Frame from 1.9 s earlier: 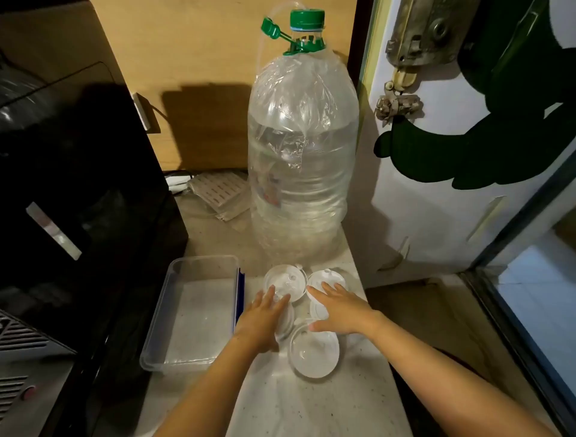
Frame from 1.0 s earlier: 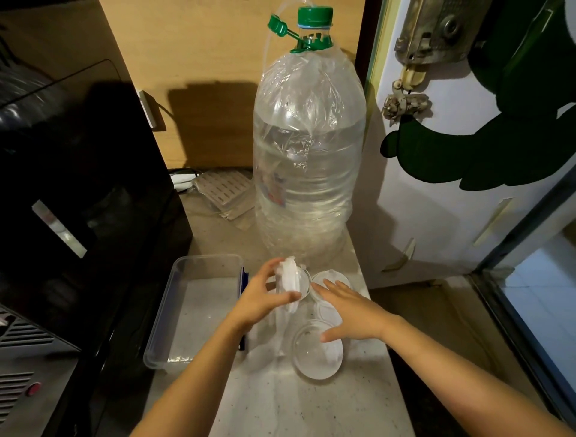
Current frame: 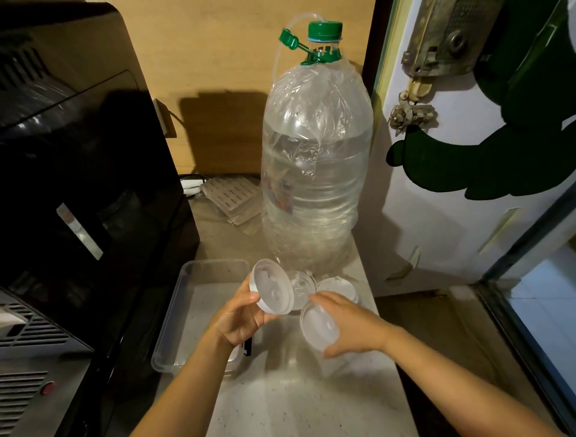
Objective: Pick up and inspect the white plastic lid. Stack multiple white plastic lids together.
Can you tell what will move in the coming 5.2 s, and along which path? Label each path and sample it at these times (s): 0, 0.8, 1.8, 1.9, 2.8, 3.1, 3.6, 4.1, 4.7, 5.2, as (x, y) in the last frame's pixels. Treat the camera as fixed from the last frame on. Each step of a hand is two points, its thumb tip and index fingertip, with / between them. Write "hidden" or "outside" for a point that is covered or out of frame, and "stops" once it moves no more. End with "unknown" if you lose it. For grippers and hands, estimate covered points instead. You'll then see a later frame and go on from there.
white plastic lid: (320, 327) (294, 277) (280, 295) (274, 290) (246, 285) (254, 278) hidden hidden hidden hidden
white plastic lid: (301, 289) (301, 289) (301, 289) (301, 289) (287, 284) (297, 244) (292, 249) (288, 259) (281, 272) (283, 273)
left hand: (263, 302)/(274, 268) (285, 303)/(292, 253) (278, 277)/(296, 264) (266, 278)/(279, 260) (231, 268)/(245, 255) (233, 260)/(256, 259) (262, 236)/(298, 244) (268, 242)/(302, 251) (278, 266)/(295, 257) (274, 273)/(289, 258)
right hand: (316, 357)/(304, 293) (282, 309)/(285, 241) (274, 324)/(267, 250) (277, 286)/(284, 233) (289, 308)/(283, 263) (293, 272)/(294, 215) (296, 286)/(275, 215) (297, 296)/(266, 226) (296, 302)/(257, 233) (300, 302)/(269, 229)

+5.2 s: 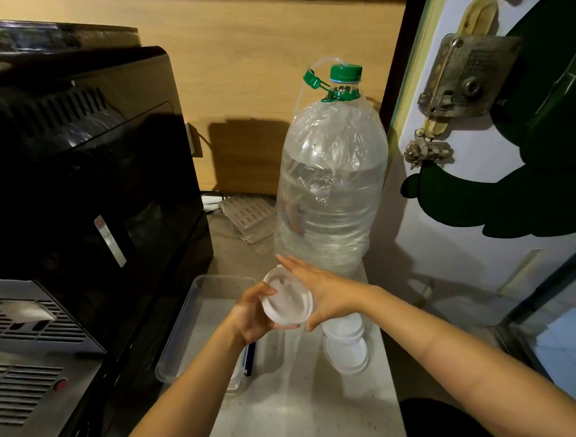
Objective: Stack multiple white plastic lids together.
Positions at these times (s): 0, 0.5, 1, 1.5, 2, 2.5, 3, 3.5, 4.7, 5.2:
white plastic lid: (287, 296) (282, 304) (277, 309) (281, 304) (278, 286) hidden hidden hidden hidden hidden
white plastic lid: (343, 325) (343, 325) (342, 322) (340, 304) (294, 265) (276, 286) (275, 284) (274, 291) (287, 312) (288, 304)
white plastic lid: (347, 353) (347, 353) (347, 353) (347, 353) (347, 353) (347, 353) (347, 353) (347, 353) (336, 329) (317, 279)
left hand: (280, 294)/(296, 281) (277, 309)/(288, 287) (271, 314)/(285, 293) (280, 311)/(288, 288) (285, 291)/(288, 262) (283, 292)/(283, 258) (285, 295)/(283, 261) (279, 303)/(277, 264) (282, 312)/(287, 282) (283, 295)/(298, 276)
right hand: (303, 326)/(279, 250) (339, 309)/(359, 299) (350, 324)/(357, 325) (338, 296)/(343, 294) (292, 272)/(296, 264) (272, 281)/(264, 265) (273, 300)/(258, 280) (314, 290)/(316, 257) (322, 340)/(350, 304) (308, 304)/(319, 244)

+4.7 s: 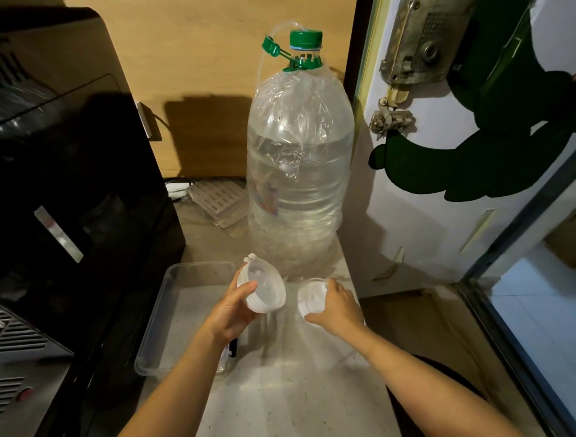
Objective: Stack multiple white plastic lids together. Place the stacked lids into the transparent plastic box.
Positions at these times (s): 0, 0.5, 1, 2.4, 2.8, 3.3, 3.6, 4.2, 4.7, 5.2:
white plastic lid: (262, 286) (266, 276) (270, 272) hidden hidden hidden hidden hidden hidden hidden
white plastic lid: (316, 301) (292, 253) (280, 238) (268, 255) (261, 260) (259, 270) (246, 276) (184, 286) (191, 306) (198, 314)
left hand: (260, 290)/(264, 262) (260, 274)/(275, 254) (262, 266)/(278, 251) (250, 269)/(267, 248) (251, 272)/(269, 246) (257, 279)/(269, 252) (247, 288)/(258, 258) (200, 314)/(176, 247) (204, 333)/(201, 277) (200, 336)/(208, 291)
right hand: (303, 314)/(328, 276) (286, 279)/(293, 221) (275, 265)/(275, 205) (286, 250)/(272, 224) (278, 250)/(270, 224) (277, 261)/(270, 235) (263, 266)/(258, 239) (182, 287)/(180, 282) (197, 310)/(201, 300) (207, 315)/(213, 301)

